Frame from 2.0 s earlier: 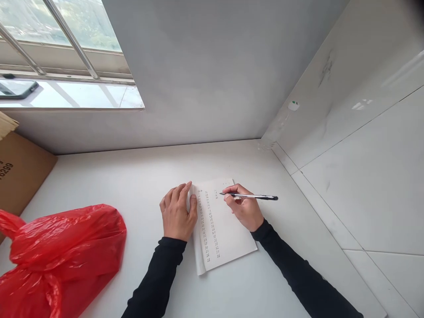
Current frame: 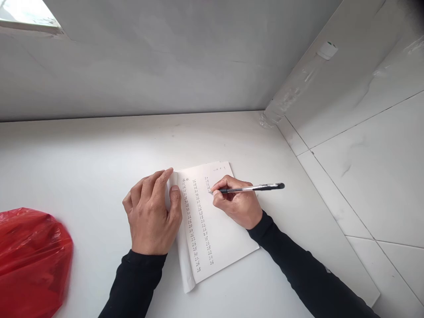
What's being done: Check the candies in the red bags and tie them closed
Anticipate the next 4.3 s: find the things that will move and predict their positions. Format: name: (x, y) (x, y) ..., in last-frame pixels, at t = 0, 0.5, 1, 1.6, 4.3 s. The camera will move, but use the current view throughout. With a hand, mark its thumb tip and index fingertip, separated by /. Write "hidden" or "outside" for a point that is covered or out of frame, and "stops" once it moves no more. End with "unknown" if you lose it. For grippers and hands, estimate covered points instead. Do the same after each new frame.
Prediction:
black and clear pen: (249, 188) (250, 188) (250, 188) (253, 178) hidden
red plastic bag: (33, 262) (33, 262) (33, 262) (33, 262) outside
right hand: (216, 196)/(214, 195) (217, 196)/(215, 195) (217, 195)/(216, 194) (226, 180)/(224, 191) unknown

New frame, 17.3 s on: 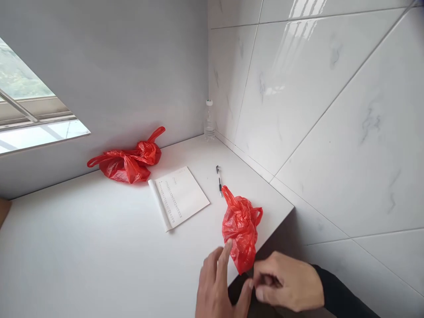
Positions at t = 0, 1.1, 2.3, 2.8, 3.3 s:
red plastic bag of candies: (240, 230) (205, 273) (182, 297) (196, 281) (193, 302)
left hand: (242, 277)/(230, 247) (190, 271)/(189, 259) unknown
right hand: (261, 303)/(264, 301) (219, 253)/(211, 239) (215, 283)/(220, 292) (220, 279)/(205, 281) (222, 262)/(218, 259)

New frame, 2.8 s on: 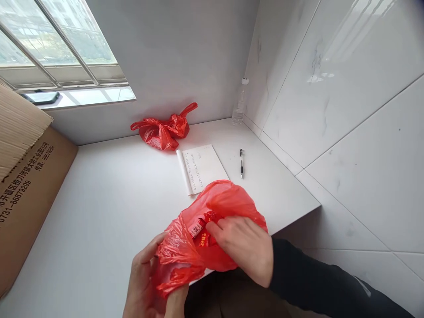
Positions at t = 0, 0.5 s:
red plastic bag of candies: (209, 231) (206, 244)
right hand: (231, 236)/(217, 234) (235, 224)/(231, 221)

